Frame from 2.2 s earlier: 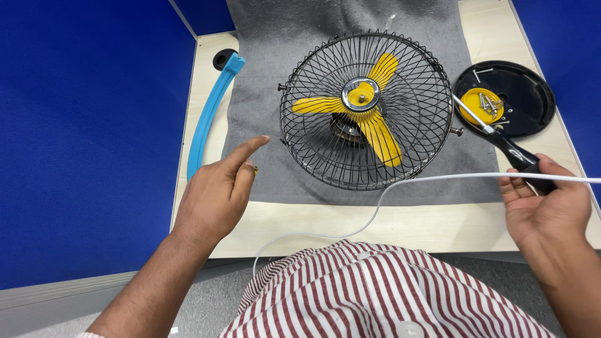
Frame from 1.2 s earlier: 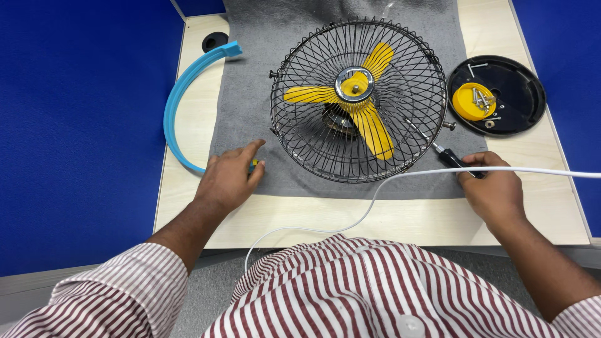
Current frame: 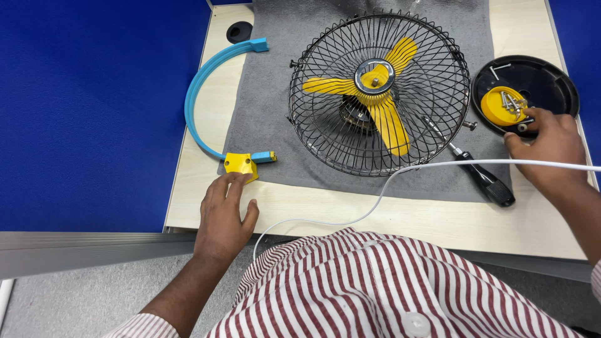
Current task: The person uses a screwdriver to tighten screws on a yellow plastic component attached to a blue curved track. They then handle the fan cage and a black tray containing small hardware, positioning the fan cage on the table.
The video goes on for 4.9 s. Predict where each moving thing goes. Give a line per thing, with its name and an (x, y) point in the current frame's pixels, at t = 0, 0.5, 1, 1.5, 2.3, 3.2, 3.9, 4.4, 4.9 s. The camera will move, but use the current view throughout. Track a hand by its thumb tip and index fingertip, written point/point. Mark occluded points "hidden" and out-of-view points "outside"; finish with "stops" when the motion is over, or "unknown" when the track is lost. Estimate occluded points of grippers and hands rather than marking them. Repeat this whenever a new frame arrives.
left hand: (252, 203)/(246, 176) (256, 204)/(250, 177) (257, 205)/(253, 179) (251, 198)/(249, 172) (276, 145)/(271, 115) (305, 138)/(293, 103) (289, 78)/(284, 69) (292, 85)/(290, 80) (295, 69)/(297, 71)
right hand: (511, 141)/(535, 115) (464, 153)/(467, 143) (447, 150)/(440, 149) (416, 160)/(429, 145) (439, 161)/(451, 146) (456, 150)/(446, 143) (461, 148)/(451, 142) (467, 147)/(452, 137) (491, 98)/(475, 105)

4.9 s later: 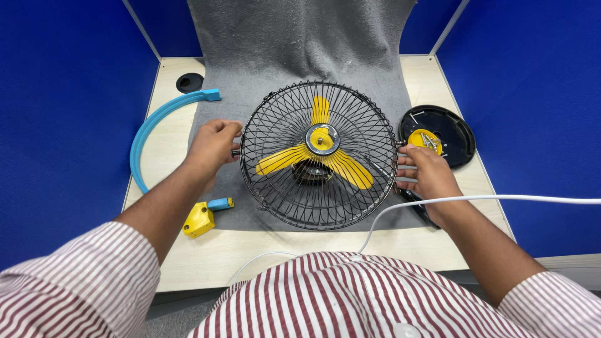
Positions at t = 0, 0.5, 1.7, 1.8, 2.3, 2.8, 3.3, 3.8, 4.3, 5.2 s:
black wire fan cage with yellow blades: (318, 154) (316, 159) (317, 157) (317, 157) (318, 153) (318, 152) (314, 156) (309, 150) (306, 142) (309, 150)
left hand: (239, 127)/(242, 127) (264, 94)/(266, 100) (263, 92)/(267, 98) (260, 93)/(266, 97) (260, 111)/(256, 102) (228, 211)/(224, 189) (244, 208)/(239, 192) (264, 176)/(235, 174) (244, 139)/(246, 156) (278, 152)/(254, 133)
right hand: (409, 146)/(398, 152) (394, 120)/(386, 116) (383, 111)/(369, 96) (383, 110)/(370, 95) (381, 112)/(380, 100) (395, 157)/(396, 142) (371, 223)/(382, 205) (375, 191)/(381, 187) (374, 156)/(368, 172) (375, 152)/(362, 174)

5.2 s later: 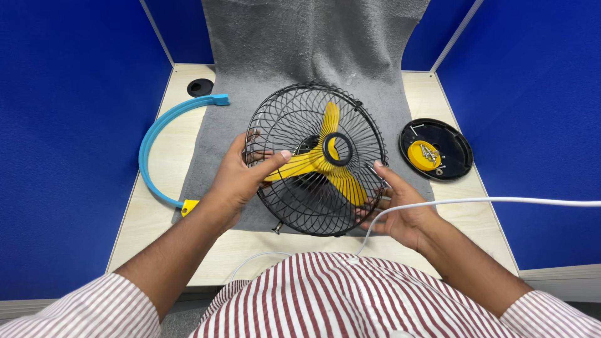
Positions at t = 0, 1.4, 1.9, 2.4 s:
black wire fan cage with yellow blades: (316, 159) (364, 156) (307, 158) (309, 168)
left hand: (287, 158)/(263, 140) (316, 217)/(300, 127) (273, 171)/(249, 141) (262, 166)/(264, 169)
right hand: (379, 163)/(365, 186) (441, 161)/(367, 173) (410, 161)/(368, 196) (413, 143)/(378, 175)

